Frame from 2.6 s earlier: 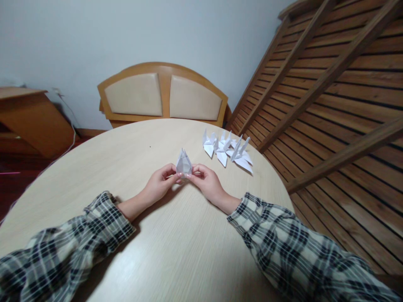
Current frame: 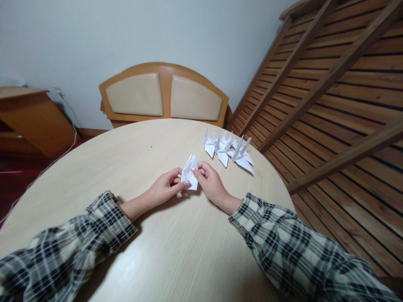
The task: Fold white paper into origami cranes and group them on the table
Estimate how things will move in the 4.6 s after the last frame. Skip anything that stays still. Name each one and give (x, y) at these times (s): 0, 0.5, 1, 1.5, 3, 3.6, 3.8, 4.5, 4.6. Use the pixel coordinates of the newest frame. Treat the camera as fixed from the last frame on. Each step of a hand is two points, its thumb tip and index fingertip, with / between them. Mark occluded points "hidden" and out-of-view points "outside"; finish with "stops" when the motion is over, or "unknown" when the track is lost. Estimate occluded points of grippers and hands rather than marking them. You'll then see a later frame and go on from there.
white paper origami crane: (190, 174) (185, 166) (186, 166) (187, 166) (186, 170) stops
left hand: (190, 183)/(189, 181) (188, 178)/(186, 174) (186, 177)/(185, 174) (188, 178)/(186, 175) (183, 178)/(186, 173) (183, 178)/(186, 174) (183, 174)/(185, 175) stops
right hand: (191, 169)/(192, 172) (190, 171)/(198, 161) (189, 174)/(190, 165) (187, 177)/(187, 167) (188, 178)/(180, 174) (193, 179)/(187, 180) (192, 179)/(187, 181) (190, 170)/(194, 157) (189, 171)/(192, 159)

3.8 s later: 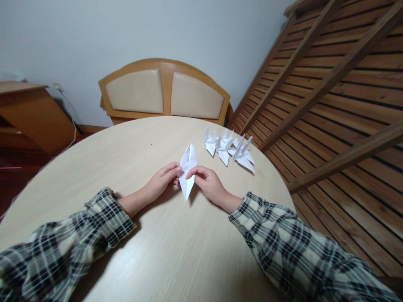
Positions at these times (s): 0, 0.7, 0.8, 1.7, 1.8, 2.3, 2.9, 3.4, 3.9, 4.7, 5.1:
white paper origami crane: (188, 170) (185, 169) (185, 168) (187, 170) (187, 171) (186, 172) (184, 172) (187, 170) (186, 170) (184, 163) (183, 164)
left hand: (183, 172)/(185, 173) (184, 171)/(184, 169) (184, 171)/(184, 170) (186, 173)/(183, 176) (186, 174)/(184, 177) (188, 174)/(185, 176) (186, 173)/(185, 175) (184, 170)/(183, 172) (183, 170)/(177, 166) (180, 165)/(183, 171) (182, 168)/(184, 170)
right hand: (192, 177)/(187, 179) (191, 168)/(194, 155) (189, 169)/(192, 157) (187, 171)/(193, 175) (187, 172)/(193, 176) (187, 173)/(191, 177) (186, 171)/(191, 179) (189, 169)/(193, 174) (187, 171)/(191, 173) (185, 174)/(182, 167) (189, 171)/(193, 163)

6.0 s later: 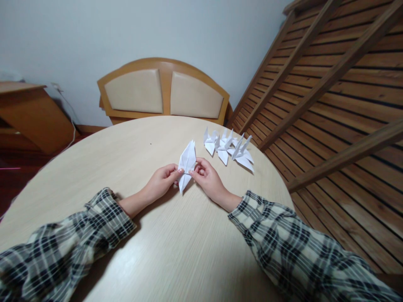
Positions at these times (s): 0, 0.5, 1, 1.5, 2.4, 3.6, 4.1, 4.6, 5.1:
white paper origami crane: (187, 166) (187, 169) (185, 170) (186, 171) (185, 169) (183, 174) (183, 176) (185, 172) (190, 177)
left hand: (185, 171)/(182, 178) (185, 172)/(182, 180) (183, 173)/(183, 179) (179, 170)/(183, 176) (185, 171)/(183, 178) (187, 175)/(184, 179) (187, 178)/(185, 182) (186, 173)/(183, 180) (187, 177)/(180, 188)
right hand: (188, 172)/(190, 162) (188, 172)/(185, 171) (192, 172)/(184, 172) (192, 172)/(186, 174) (191, 168)/(197, 164) (186, 173)/(192, 179) (186, 176)/(195, 181) (189, 170)/(195, 177) (192, 166)/(193, 172)

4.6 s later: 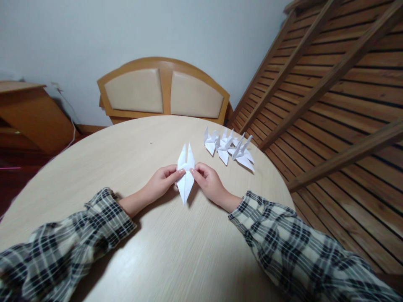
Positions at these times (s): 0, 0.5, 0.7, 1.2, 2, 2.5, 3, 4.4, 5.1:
white paper origami crane: (185, 172) (190, 177) (192, 183) (195, 190) (195, 196) (195, 196) (195, 195) (195, 195) (189, 186)
left hand: (186, 173)/(184, 180) (188, 177)/(181, 187) (190, 181)/(179, 192) (185, 172)/(184, 178) (183, 175)/(185, 173) (185, 177)/(182, 175) (185, 174)/(182, 174) (183, 169)/(178, 183) (178, 162)/(174, 175)
right hand: (189, 170)/(196, 177) (192, 166)/(194, 171) (191, 166)/(194, 172) (186, 172)/(187, 178) (183, 179)/(180, 186) (182, 181)/(183, 188) (182, 177)/(185, 184) (185, 175)/(185, 179) (183, 178)/(182, 180)

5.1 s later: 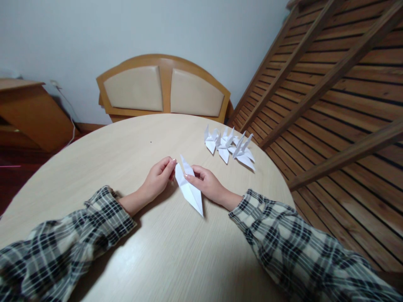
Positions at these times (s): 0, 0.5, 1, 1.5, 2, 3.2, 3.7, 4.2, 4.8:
white paper origami crane: (189, 185) (192, 176) (187, 167) (181, 165) (187, 167) (194, 173) (194, 170) stops
left hand: (178, 160)/(174, 174) (180, 162)/(173, 181) (185, 169)/(184, 177) (178, 159)/(177, 170) (182, 167)/(180, 175) (187, 171)/(182, 184) (186, 168)/(183, 180) (184, 165)/(183, 177) (185, 165)/(185, 176)
right hand: (183, 177)/(183, 178) (189, 167)/(192, 172) (199, 159)/(190, 169) (195, 161)/(190, 172) (194, 161)/(191, 165) (199, 157)/(197, 170) (203, 155)/(199, 167) (205, 153)/(200, 165) (206, 153)/(202, 165)

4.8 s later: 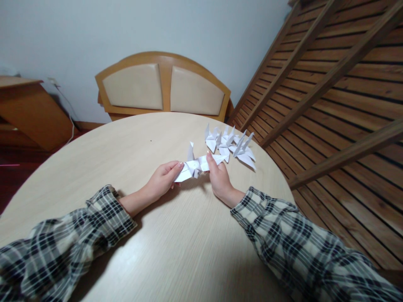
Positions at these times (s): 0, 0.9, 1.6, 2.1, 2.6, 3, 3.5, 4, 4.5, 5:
white paper origami crane: (195, 166) (187, 166) (220, 151) (233, 158) (231, 156) (233, 159) stops
left hand: (186, 164)/(186, 175) (178, 161)/(172, 171) (165, 150)/(167, 149) (165, 152)/(168, 149) (166, 154)/(167, 151) (169, 164)/(169, 148) (179, 186)/(175, 167) (178, 186)/(175, 169) unknown
right hand: (207, 152)/(202, 164) (202, 156)/(205, 168) (237, 154)/(238, 163) (247, 155)/(250, 165) (252, 152)/(248, 148) (210, 163)/(204, 139) (184, 191)/(185, 169) (183, 191)/(184, 170) unknown

